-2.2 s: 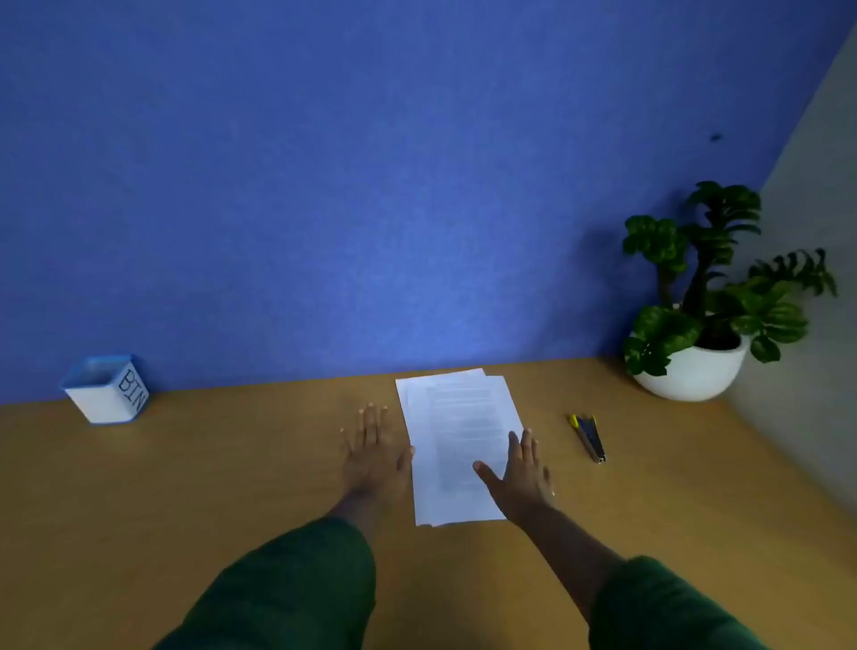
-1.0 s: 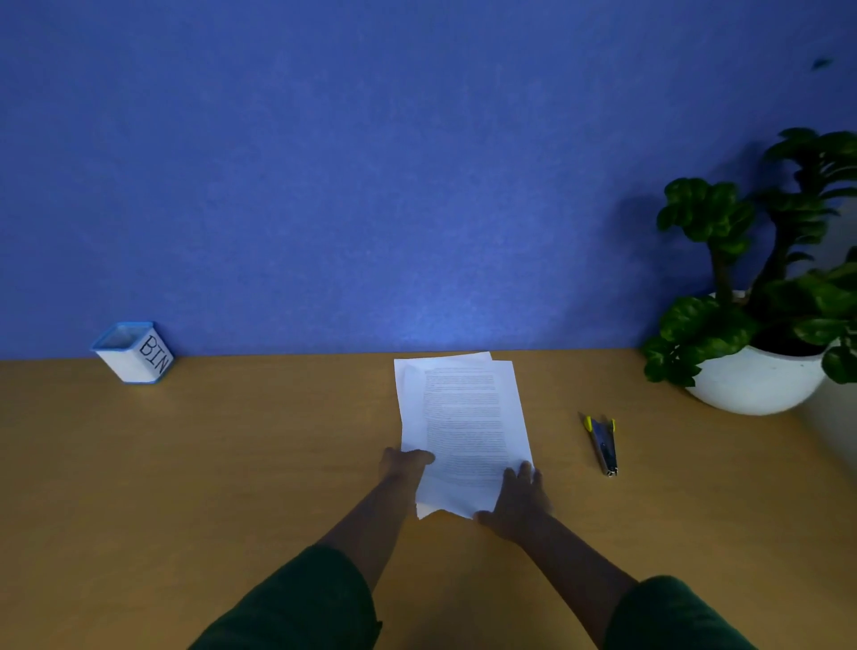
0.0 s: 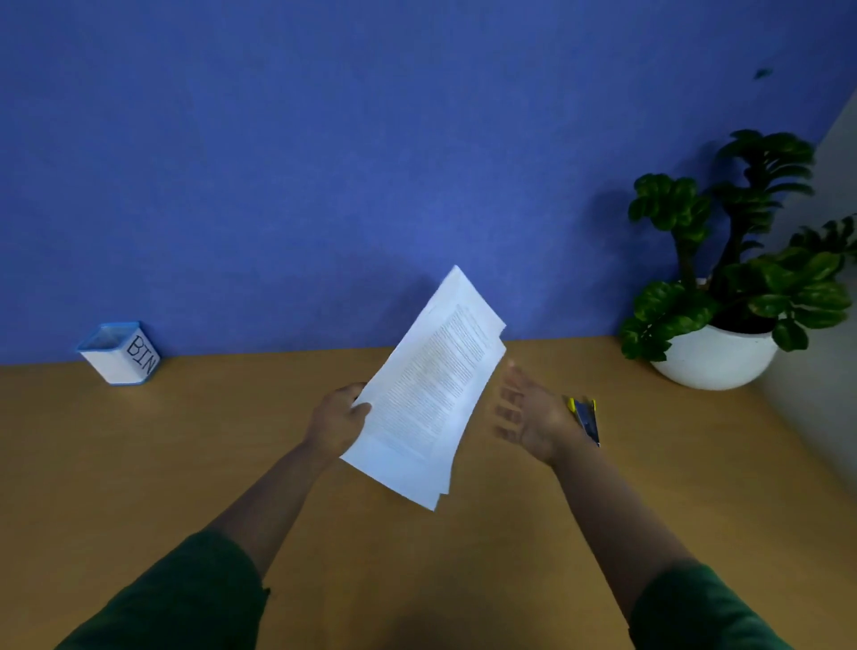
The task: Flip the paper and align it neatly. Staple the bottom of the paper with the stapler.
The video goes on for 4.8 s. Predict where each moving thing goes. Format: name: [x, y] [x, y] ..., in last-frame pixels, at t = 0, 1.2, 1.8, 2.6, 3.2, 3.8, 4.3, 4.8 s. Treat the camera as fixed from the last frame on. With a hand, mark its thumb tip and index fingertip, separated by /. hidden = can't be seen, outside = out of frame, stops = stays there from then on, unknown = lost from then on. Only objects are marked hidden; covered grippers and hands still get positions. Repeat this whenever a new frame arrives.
stack of printed paper sheets: [428, 391] [394, 433] [389, 434] [389, 434] [396, 437] stops
metal stapler with yellow tips: [587, 421] [587, 421] [587, 421] [563, 418] [476, 468] [431, 527] [431, 550] [435, 532]
left hand: [364, 404]/[372, 392] [398, 489]/[387, 442] [418, 512]/[403, 468] [421, 508]/[404, 467] [415, 516]/[406, 469] [406, 552]/[404, 488] [412, 555]/[415, 501] [409, 556]/[417, 501]
right hand: [503, 362]/[494, 375] [444, 508]/[453, 497] [505, 449]/[510, 449] [570, 428]/[573, 435] [485, 433]/[464, 448] [429, 539]/[425, 526] [434, 554]/[423, 536] [431, 542]/[431, 525]

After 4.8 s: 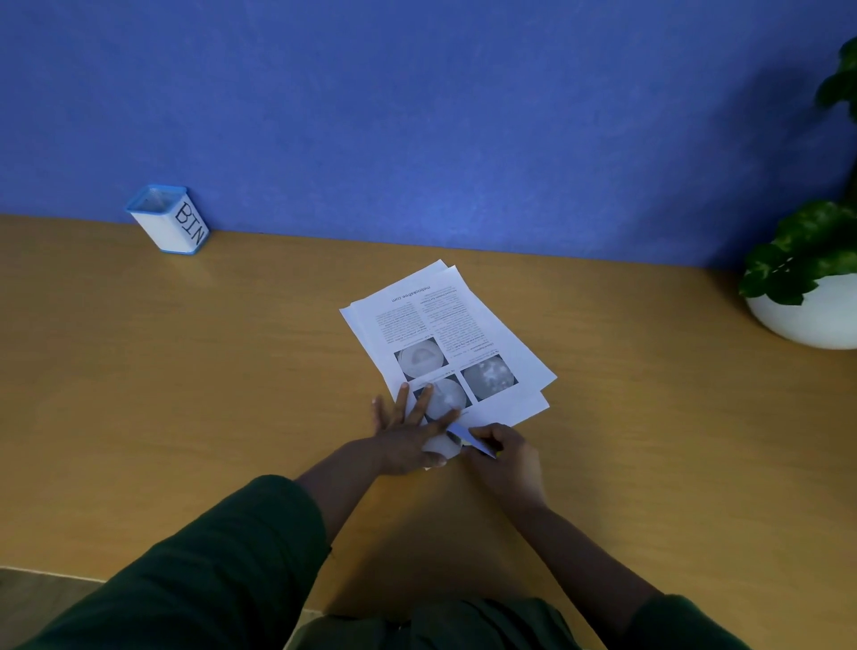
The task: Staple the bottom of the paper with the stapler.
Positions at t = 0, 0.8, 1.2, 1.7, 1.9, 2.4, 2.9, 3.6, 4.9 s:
left hand: [446, 458]/[458, 409] [439, 455]/[458, 409] [441, 456]/[458, 408] [440, 455]/[459, 410] [438, 456]/[458, 408] [445, 455]/[460, 409] [440, 449]/[460, 416] [432, 448]/[454, 427] [443, 454]/[459, 411]

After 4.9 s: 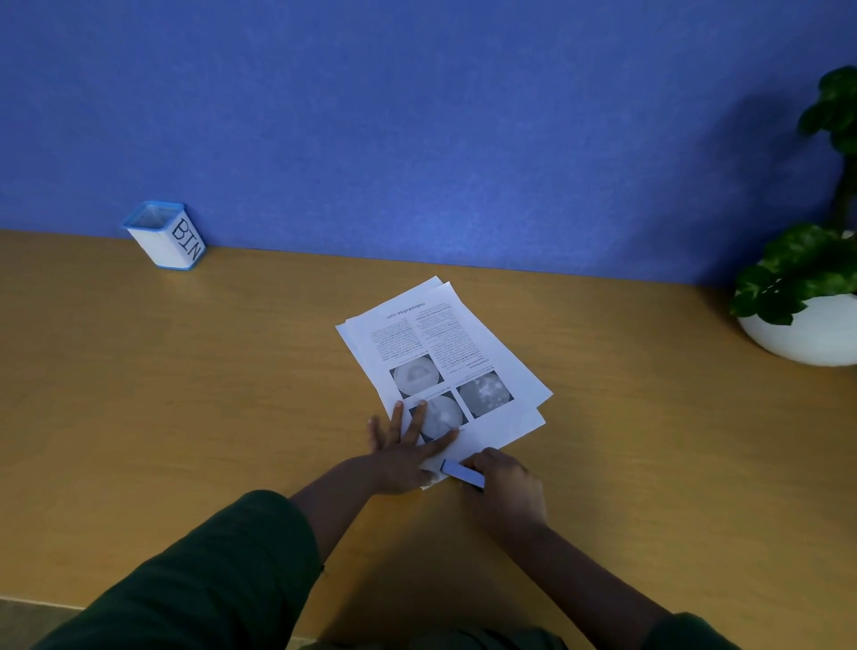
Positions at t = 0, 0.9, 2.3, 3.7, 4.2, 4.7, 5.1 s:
metal stapler with yellow tips: [466, 474] [460, 473] [465, 468] [460, 471] [462, 466] [463, 468] [495, 468]
right hand: [465, 473]/[459, 458] [460, 470]/[453, 455] [460, 472]/[458, 463] [459, 467]/[453, 460] [455, 471]/[458, 461] [453, 471]/[456, 465] [478, 458]/[480, 457]

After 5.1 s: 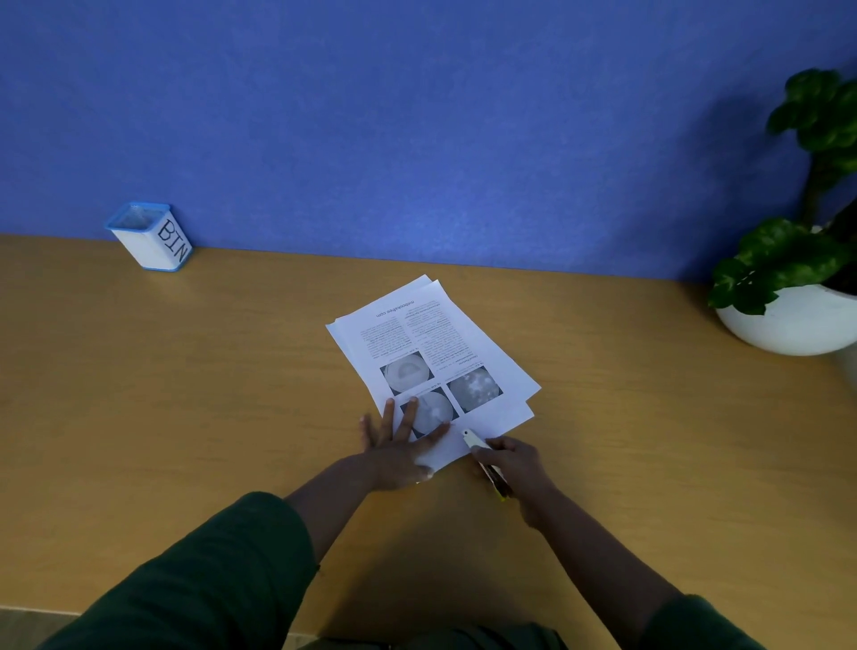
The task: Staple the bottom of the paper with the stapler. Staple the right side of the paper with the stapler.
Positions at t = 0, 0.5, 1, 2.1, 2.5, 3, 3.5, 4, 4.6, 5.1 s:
stack of printed paper sheets: [430, 363] [385, 362] [390, 369] [393, 390] [391, 410] [400, 408] stops
metal stapler with yellow tips: [486, 461] [514, 458] [561, 448] [542, 424] [543, 421] [533, 401] [505, 361] [488, 344] stops
left hand: [431, 471]/[448, 422] [474, 436]/[427, 393] [437, 394]/[410, 347] [474, 405]/[441, 340] [474, 416]/[450, 367] [480, 383]/[437, 346] [467, 360]/[457, 323] stops
right hand: [469, 451]/[471, 450] [498, 444]/[498, 442] [546, 436]/[545, 435] [534, 423]/[535, 409] [532, 421]/[547, 406] [526, 404]/[536, 390] [499, 371]/[502, 355] [487, 353]/[487, 337] [484, 350]/[484, 335] [486, 342]/[489, 334]

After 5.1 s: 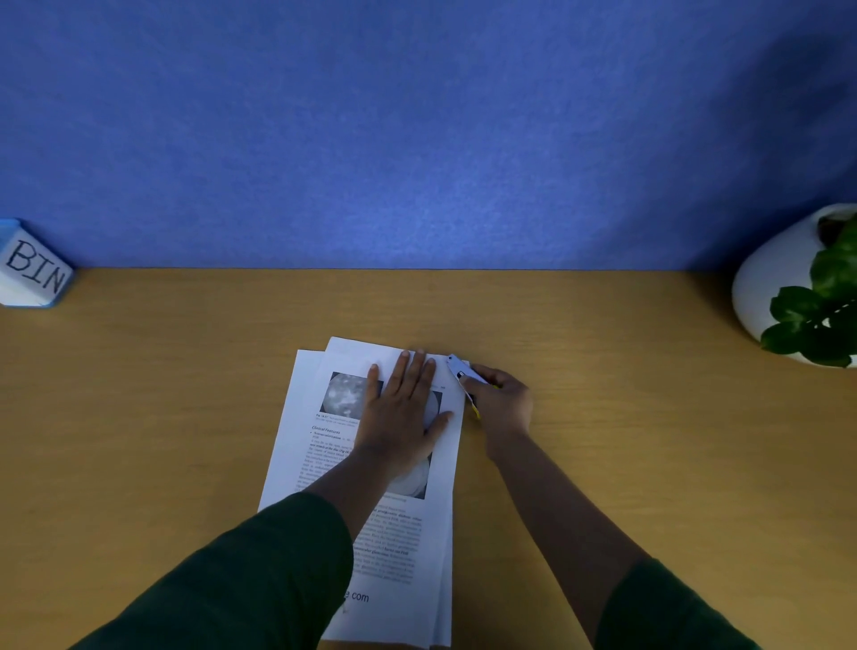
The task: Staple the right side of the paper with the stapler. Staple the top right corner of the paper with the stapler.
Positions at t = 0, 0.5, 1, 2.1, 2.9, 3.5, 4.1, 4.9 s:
stack of printed paper sheets: [368, 480] [370, 479] [370, 477] [359, 487] [359, 500] [347, 500] [343, 497] [353, 502]
metal stapler with yellow tips: [469, 379] [498, 378] [536, 395] [593, 478] [617, 484] stops
left hand: [448, 406]/[428, 353] [447, 406]/[428, 354] [445, 404]/[418, 352] [446, 514]/[430, 441] [422, 575]/[440, 488] [419, 582]/[434, 502] [484, 548]/[456, 491] [456, 465]/[466, 437]
right hand: [466, 378]/[468, 366] [493, 369]/[496, 368] [530, 395]/[541, 383] [591, 466]/[600, 461] [497, 476]/[530, 431] [475, 490]/[514, 463] [472, 510]/[510, 469] [487, 473]/[511, 447]

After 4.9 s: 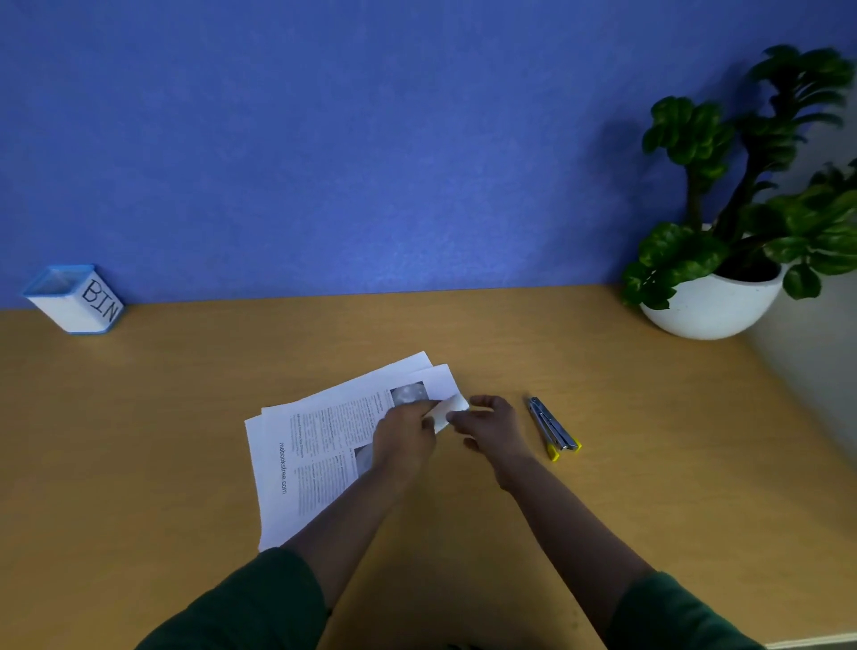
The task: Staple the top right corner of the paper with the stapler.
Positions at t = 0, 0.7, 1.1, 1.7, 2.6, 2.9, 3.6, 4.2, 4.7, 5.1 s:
stack of printed paper sheets: [349, 445] [371, 433] [381, 429] [394, 432] [398, 434] [397, 437] [406, 436] [409, 433] [389, 448] [398, 439]
metal stapler with yellow tips: [552, 426] [534, 426] [514, 382] [500, 400] [531, 386] [514, 373] [497, 383] [483, 377] [481, 380] [478, 385]
left hand: [427, 413]/[434, 396] [426, 406]/[433, 399] [429, 402]/[435, 391] [431, 392]/[435, 385] [420, 399]/[430, 388] [421, 398]/[427, 390] [427, 398]/[434, 389] [425, 400]/[441, 388] [440, 396]/[449, 374] [438, 398]/[448, 382]
right hand: [448, 412]/[468, 401] [532, 431]/[535, 444] [507, 396]/[490, 381] [486, 378]/[465, 376] [541, 366]/[521, 369] [513, 346]/[498, 353] [478, 393]/[484, 377] [486, 380]/[465, 369] [483, 381]/[460, 373] [477, 382]/[459, 377]

